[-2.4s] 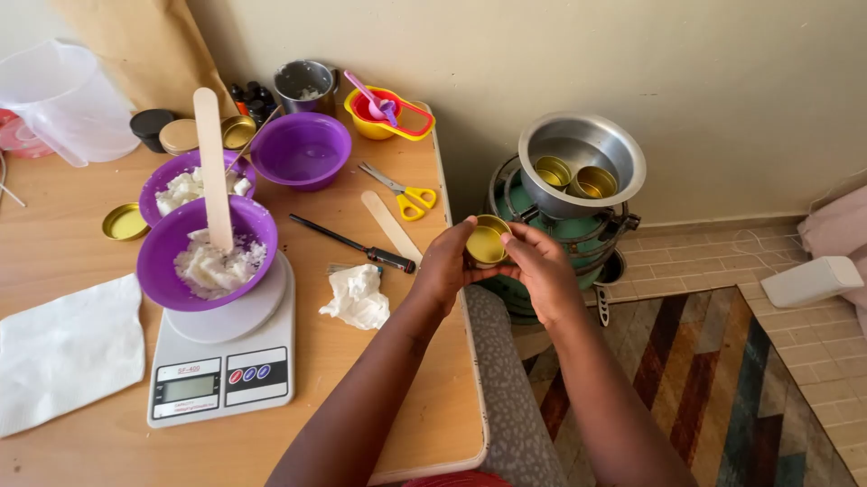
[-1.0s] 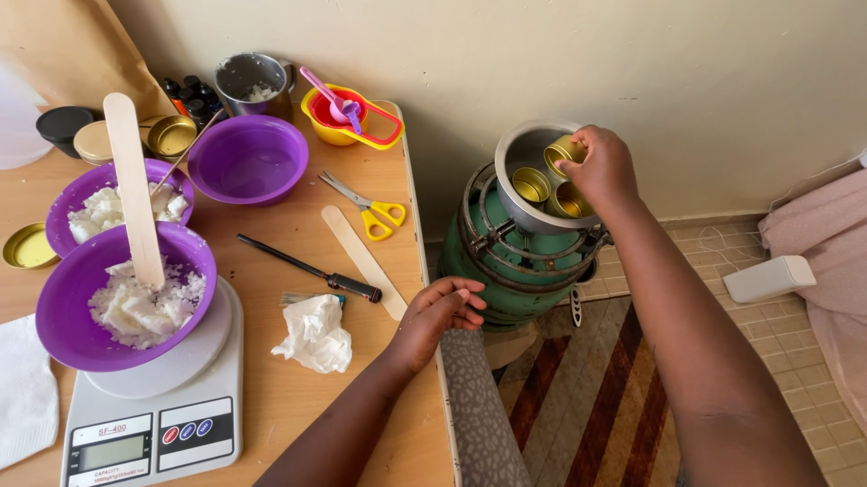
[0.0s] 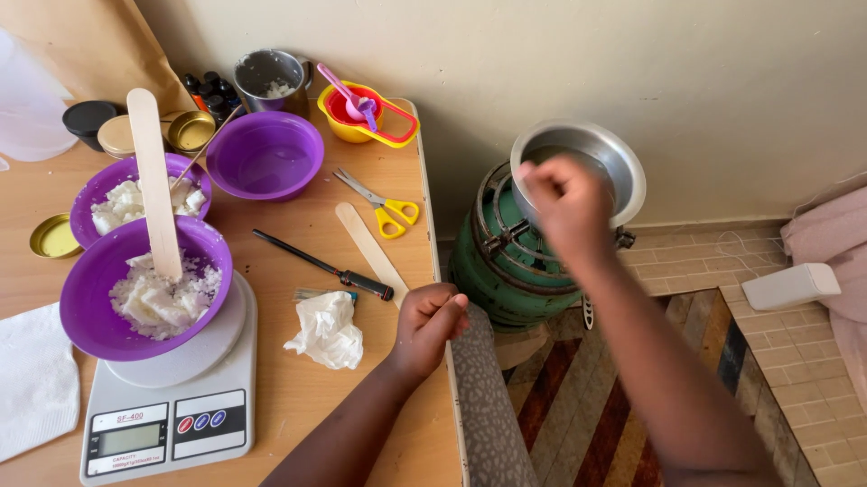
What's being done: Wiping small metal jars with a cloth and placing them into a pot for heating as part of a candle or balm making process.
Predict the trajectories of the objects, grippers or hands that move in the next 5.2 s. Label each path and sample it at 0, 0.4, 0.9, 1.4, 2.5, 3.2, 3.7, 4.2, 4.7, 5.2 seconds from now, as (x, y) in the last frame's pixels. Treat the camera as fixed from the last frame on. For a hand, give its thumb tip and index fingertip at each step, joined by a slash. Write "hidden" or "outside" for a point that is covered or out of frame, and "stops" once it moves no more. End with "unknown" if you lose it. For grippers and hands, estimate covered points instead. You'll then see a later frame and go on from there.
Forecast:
flat wooden stick: (371, 252) (376, 245) (465, 245) (646, 175) (563, 168) (600, 167) (580, 180) (628, 167) (672, 181) (641, 199)
left hand: (466, 295)/(466, 328) (435, 298)/(437, 331) (441, 294)/(424, 337) (443, 288)/(424, 326) (441, 280)/(447, 315) stops
right hand: (521, 169)/(526, 187) (432, 308)/(432, 278) (541, 228)/(536, 218) (696, 167)/(701, 155) (582, 151)/(574, 148) (640, 165)/(640, 154) (605, 160)/(596, 159) (670, 158)/(670, 151) (725, 161)/(724, 156) (682, 181)/(675, 174)

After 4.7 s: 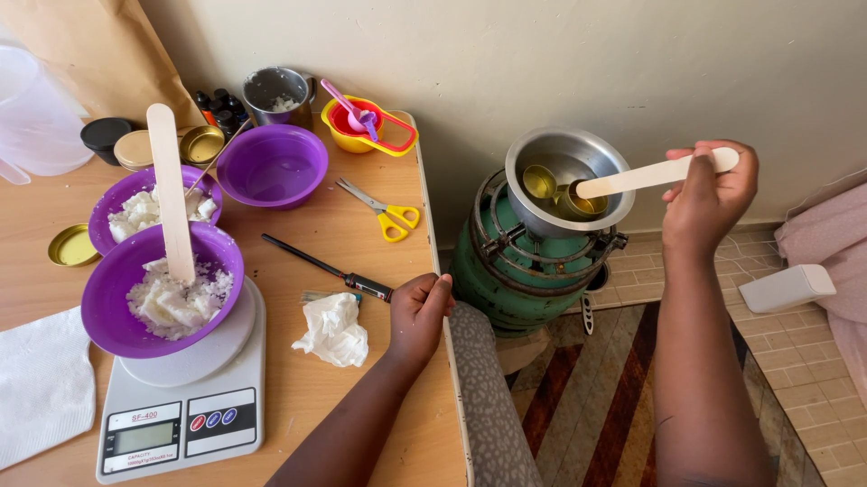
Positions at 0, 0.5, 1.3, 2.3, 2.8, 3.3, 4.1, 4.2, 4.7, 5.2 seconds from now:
small gold metal tin: (584, 200) (577, 201) (544, 189) (547, 166) (566, 151) (570, 151) (407, 258) (391, 274) (386, 285) (384, 291)
flat wooden stick: (656, 174) (629, 193) (599, 208) (594, 200) (604, 191) (611, 191) (471, 276) (458, 287) (451, 298) (450, 299)
crumpled white tissue: (332, 329) (332, 329) (332, 329) (332, 329) (332, 329) (332, 329) (348, 347) (343, 355) (324, 341) (300, 296)
left hand: (446, 278)/(449, 312) (447, 276)/(449, 311) (446, 275)/(453, 307) (445, 275)/(453, 308) (447, 277)/(452, 311) (431, 266)/(442, 296) (341, 318)/(333, 313) (332, 317)/(327, 315) (304, 295)/(289, 314) (280, 292)/(282, 294)
right hand: (705, 156)/(704, 151) (667, 177)/(661, 171) (648, 216)/(646, 213) (636, 240)/(631, 237) (638, 237)/(632, 233) (647, 238)/(639, 234) (513, 290)/(511, 290) (501, 297)/(498, 297) (490, 308)/(481, 297) (490, 310)/(481, 300)

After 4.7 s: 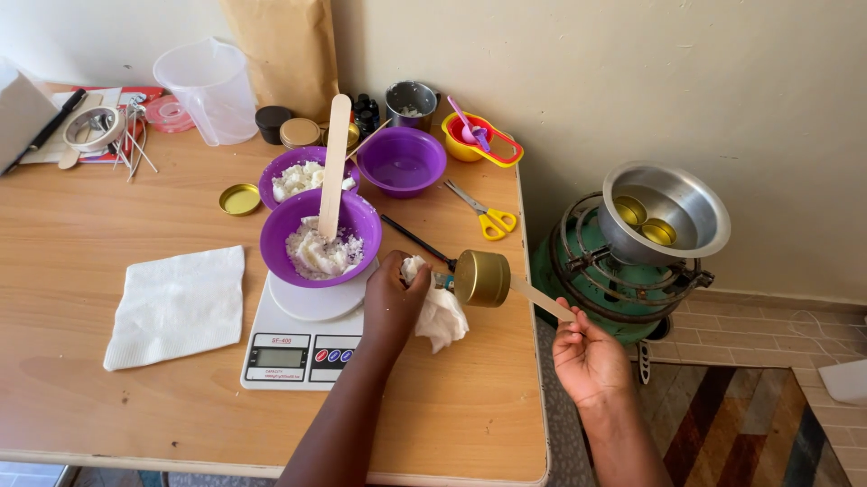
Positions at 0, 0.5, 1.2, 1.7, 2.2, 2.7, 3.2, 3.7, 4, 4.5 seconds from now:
small gold metal tin: (482, 279) (477, 284) (477, 279) (483, 293) (462, 316) (453, 323) (457, 324) stops
flat wooden stick: (540, 300) (538, 302) (540, 303) (544, 308) (526, 322) (519, 322) (532, 273) (476, 252) (464, 251) (451, 262)
crumpled white tissue: (436, 310) (424, 267) (439, 273) (430, 262) (418, 253) (418, 253) (418, 253) (418, 250) (421, 248) (454, 274)
left hand: (427, 267)/(411, 280) (410, 260)/(409, 262) (445, 271)/(446, 260) (407, 253)/(408, 242) (443, 299)/(423, 268) (450, 346)/(461, 293) (462, 353)/(448, 294) (423, 288)/(435, 257) (419, 279)/(426, 277) (452, 267)/(432, 244)
right hand: (579, 315)/(568, 305) (578, 317)/(568, 308) (595, 313)/(591, 310) (582, 316)/(578, 313) (577, 320)/(573, 319) (571, 318)/(567, 317) (593, 292)/(586, 289) (508, 276)/(514, 265) (490, 284)/(489, 274) (458, 273)/(455, 248)

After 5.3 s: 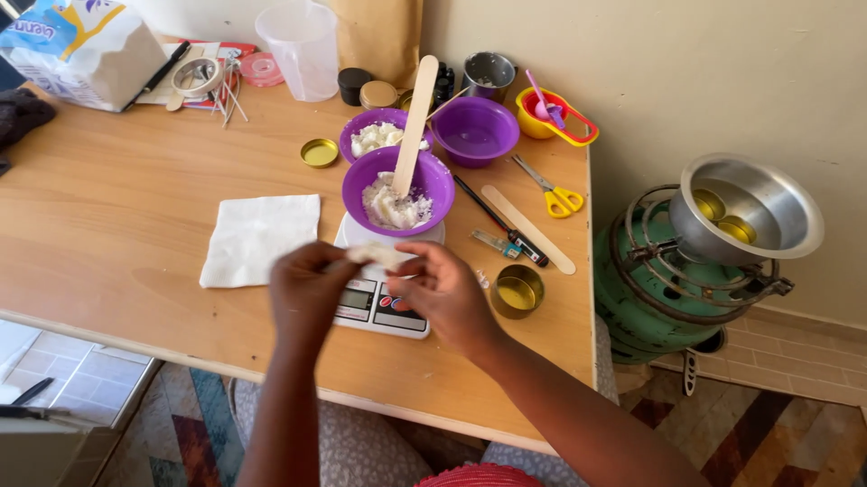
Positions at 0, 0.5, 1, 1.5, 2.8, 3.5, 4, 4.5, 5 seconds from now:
small gold metal tin: (518, 291) (518, 291) (518, 291) (518, 291) (518, 291) (518, 291) (527, 293) (538, 277) (554, 284)
crumpled white tissue: (379, 257) (203, 211) (205, 214) (219, 215) (315, 214) stops
white paper napkin: (260, 239) (257, 239) (256, 237) (216, 151) (465, 280) (540, 399) (675, 320) (634, 304) (580, 293)
left hand: (361, 256)/(354, 255) (199, 224)/(181, 218) (194, 216)/(161, 211) (225, 220)/(210, 206) (377, 306)/(449, 276) (555, 398)/(525, 401) (533, 331)/(514, 317) (534, 294)/(532, 293) (533, 304)/(544, 302)
right hand: (384, 285)/(398, 246) (297, 282)/(291, 278) (282, 257)/(288, 262) (274, 164)/(272, 164) (450, 348)/(438, 316) (566, 398)/(529, 361) (659, 346)/(692, 322) (614, 338)/(650, 319) (593, 311)/(596, 288)

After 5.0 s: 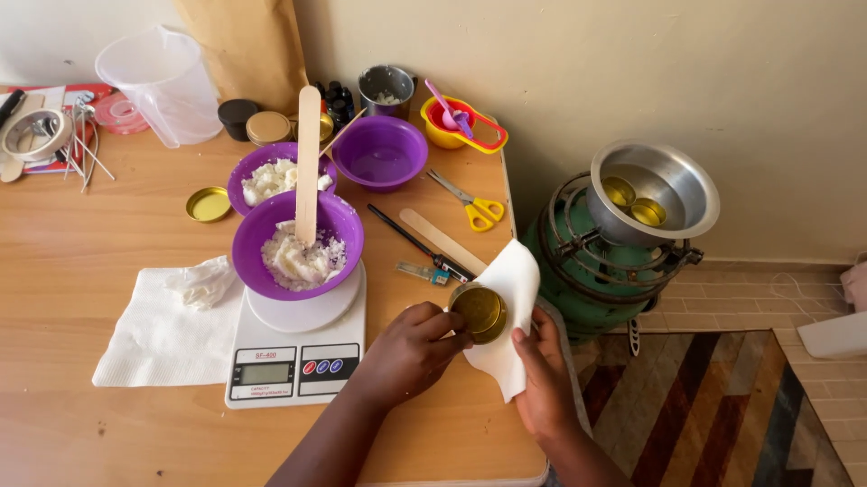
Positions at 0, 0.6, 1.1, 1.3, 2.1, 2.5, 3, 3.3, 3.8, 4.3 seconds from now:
small gold metal tin: (477, 314) (466, 329) (456, 325) (448, 320) (412, 290) (429, 302) (457, 337) stops
crumpled white tissue: (203, 284) (203, 284) (203, 284) (203, 284) (203, 284) (203, 284) (203, 284) (203, 284) (323, 274) (543, 316)
white paper napkin: (507, 314) (491, 303) (512, 318) (509, 317) (474, 354) (477, 340) (471, 367) stops
left hand: (460, 339)/(470, 336) (480, 362)/(469, 296) (466, 344)/(459, 295) (456, 335)/(448, 292) (418, 311)/(398, 260) (454, 323)/(422, 267) (418, 337)/(399, 279) (202, 285)/(151, 262) (293, 285)/(286, 281) (470, 373)/(461, 290)
right hand: (521, 332)/(523, 302) (495, 335)/(493, 299) (507, 329)/(520, 302) (499, 330)/(511, 301) (464, 394)/(449, 389) (453, 407)/(441, 402) (482, 422)/(476, 429) (477, 418)/(470, 423) (486, 375)/(463, 353) (541, 312)/(529, 297)

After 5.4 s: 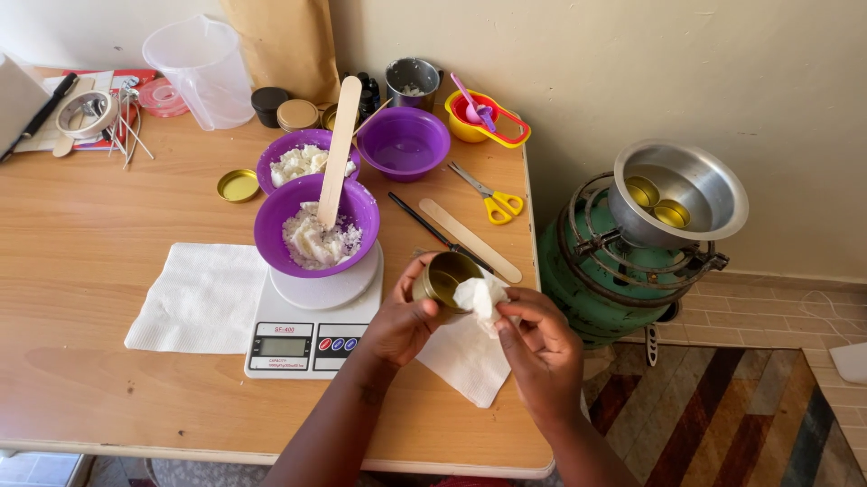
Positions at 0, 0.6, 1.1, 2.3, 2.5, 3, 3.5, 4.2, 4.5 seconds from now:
small gold metal tin: (447, 284) (439, 302) (446, 304) (444, 304) (448, 306) (445, 309) (447, 306) (448, 306) (454, 312)
crumpled white tissue: (481, 299) (457, 291) (453, 307) hidden hidden (438, 322) (439, 312) (447, 303) (467, 305)
left hand: (434, 307)/(445, 261) (430, 259)/(454, 279) (437, 265)/(465, 290) (434, 272)/(458, 288) (436, 273)/(460, 288) (433, 270)/(460, 289) (430, 268)/(458, 287) (430, 269)/(459, 284) (439, 274)/(468, 291)
right hand: (499, 326)/(499, 311) (454, 313)/(447, 308) (463, 340)/(433, 326) (441, 326)/(447, 340) (447, 330)/(450, 352) (468, 351)/(478, 361) (455, 362)/(463, 351) (458, 350)/(434, 334) (466, 355)/(439, 314)

